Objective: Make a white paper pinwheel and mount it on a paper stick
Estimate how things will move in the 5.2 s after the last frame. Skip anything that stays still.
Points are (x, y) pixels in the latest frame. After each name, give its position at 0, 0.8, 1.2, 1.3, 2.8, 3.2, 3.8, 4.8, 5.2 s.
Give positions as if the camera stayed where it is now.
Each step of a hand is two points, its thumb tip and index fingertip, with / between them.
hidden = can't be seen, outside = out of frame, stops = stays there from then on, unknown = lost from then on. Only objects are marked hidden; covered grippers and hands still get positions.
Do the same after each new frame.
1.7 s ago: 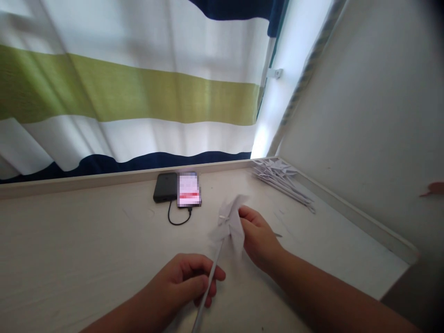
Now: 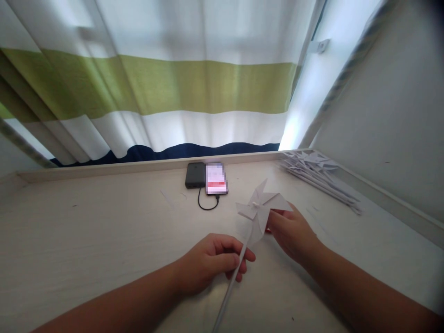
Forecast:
white paper pinwheel on a thin stick: (257, 215) (256, 214) (255, 212) (256, 213) (255, 214) (256, 213) (255, 214) (180, 176) (174, 173)
left hand: (242, 261)/(253, 260) (242, 260)/(252, 259) (243, 260)/(252, 258) (244, 260)/(251, 258) (240, 259)/(251, 256) (239, 258)/(250, 255) (241, 257)/(251, 255) (214, 210)/(216, 207) (219, 213)/(218, 209)
right hand: (257, 212)/(258, 214) (258, 209)/(256, 217) (259, 209)/(258, 209) (258, 211)/(258, 210) (260, 211)/(260, 218) (260, 208)/(262, 224) (259, 210)/(262, 220) (240, 242)/(241, 248) (241, 241)/(240, 245)

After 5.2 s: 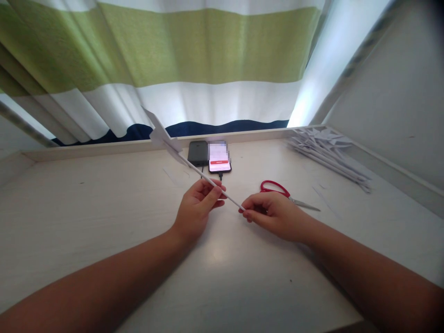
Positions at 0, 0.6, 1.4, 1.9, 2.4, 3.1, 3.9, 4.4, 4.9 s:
white paper pinwheel on a thin stick: (173, 148) (173, 147) (186, 145) (188, 145) (188, 143) (185, 141) (199, 142) (196, 148) (195, 150)
white paper pinwheel on a thick stick: hidden hidden hidden hidden (310, 134) (223, 143) (216, 138) (218, 143) (219, 145)
left hand: (221, 189)/(221, 186) (218, 186)/(217, 184) (219, 187)/(216, 183) (222, 187)/(217, 184) (220, 185)/(219, 186) (209, 184)/(216, 181) (223, 194)/(232, 189) (226, 193)/(234, 191) (230, 197)/(235, 195)
right hand: (243, 215)/(242, 219) (241, 223)/(245, 222) (331, 154)/(332, 150) unknown

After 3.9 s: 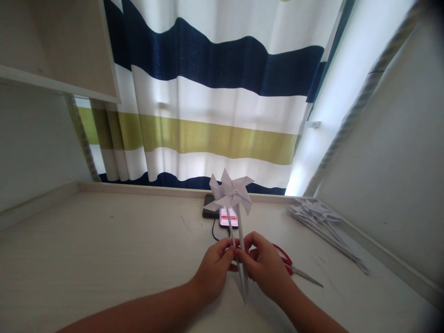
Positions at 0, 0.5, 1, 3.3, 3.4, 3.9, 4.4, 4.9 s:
white paper pinwheel on a thin stick: (225, 201) (221, 204) (219, 206) (205, 200) stops
white paper pinwheel on a thick stick: (236, 200) (237, 203) (237, 205) (214, 199) stops
white paper pinwheel on a stick: hidden hidden hidden hidden hidden hidden (309, 213) (300, 206)
white paper pinwheel on a stick: hidden hidden hidden hidden hidden hidden (304, 211) (295, 204)
right hand: (237, 251)/(245, 252) (236, 257)/(245, 257) (237, 264)/(245, 262) unknown

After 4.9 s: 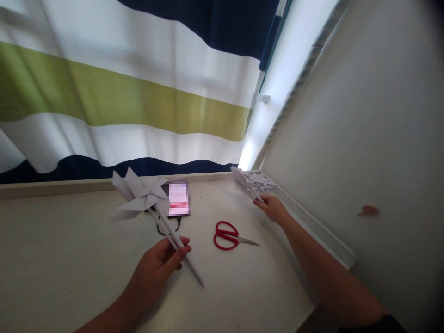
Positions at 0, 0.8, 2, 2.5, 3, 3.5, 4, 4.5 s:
white paper pinwheel on a thin stick: (139, 201) (151, 204) (153, 203) (146, 199) (148, 197) (146, 196) (142, 197) (199, 180)
white paper pinwheel on a thick stick: (153, 199) (158, 203) (158, 202) (151, 197) (156, 194) (149, 193) (147, 194) (204, 178)
white paper pinwheel on a stick: (247, 183) (172, 200) (192, 198) (189, 202) (198, 205) (179, 216) (167, 220) (218, 201)
white paper pinwheel on a stick: (243, 182) (165, 201) (162, 212) (156, 207) (159, 207) (155, 207) (153, 207) (209, 189)
left hand: (188, 246)/(188, 243) (187, 254)/(187, 242) (177, 246)/(181, 239) (165, 245)/(171, 240) (158, 236)/(168, 240) (157, 237)/(166, 248) (160, 242)/(175, 245) (222, 219)/(229, 220)
right hand: (254, 202)/(256, 204) (187, 240)/(186, 246) (192, 242)/(192, 247) (197, 249)/(197, 263) (183, 264)/(182, 261) (173, 277)/(174, 274) (174, 276)/(168, 274) (231, 247)/(227, 242)

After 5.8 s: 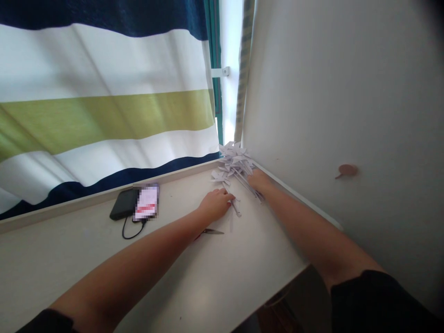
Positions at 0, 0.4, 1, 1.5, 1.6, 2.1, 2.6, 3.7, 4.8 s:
left hand: (230, 204)/(235, 199) (236, 193)/(234, 187) (237, 186)/(235, 181) (244, 183)/(242, 178) (245, 183)/(243, 178) (245, 181)/(243, 177) (220, 180)/(223, 178) (89, 256)/(89, 234) (106, 307)/(123, 263)
right hand: (246, 177)/(249, 174) (247, 178)/(249, 175) (244, 190)/(244, 186) (245, 191)/(245, 187) (248, 189)/(249, 188) (235, 205)/(233, 201) (233, 205)/(236, 207) unknown

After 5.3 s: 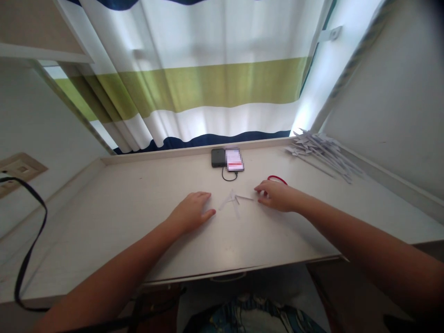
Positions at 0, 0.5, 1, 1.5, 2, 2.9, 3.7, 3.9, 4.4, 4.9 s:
red-handled scissors: (284, 189) (284, 189) (284, 189) (284, 189) (284, 189) (284, 189) (292, 172) stops
white paper scraps: (234, 201) (236, 202) (229, 204) (231, 206) (244, 188) (313, 180) (323, 170) hidden hidden hidden
left hand: (215, 210)/(212, 196) (238, 206)/(236, 201) (222, 204)/(222, 203) (230, 213)/(231, 201) (246, 192)/(243, 201) (289, 185)/(292, 181) (295, 177)/(300, 175) (266, 188)/(269, 187) (231, 184)/(231, 187) (231, 185)/(230, 187)
right hand: (258, 198)/(254, 192) (245, 203)/(239, 203) (239, 209)/(228, 202) (239, 203)/(238, 208) (248, 189)/(246, 191) (318, 179)/(315, 181) (329, 168)/(323, 160) (289, 174)/(286, 163) (233, 171)/(237, 160) (234, 173)/(237, 161)

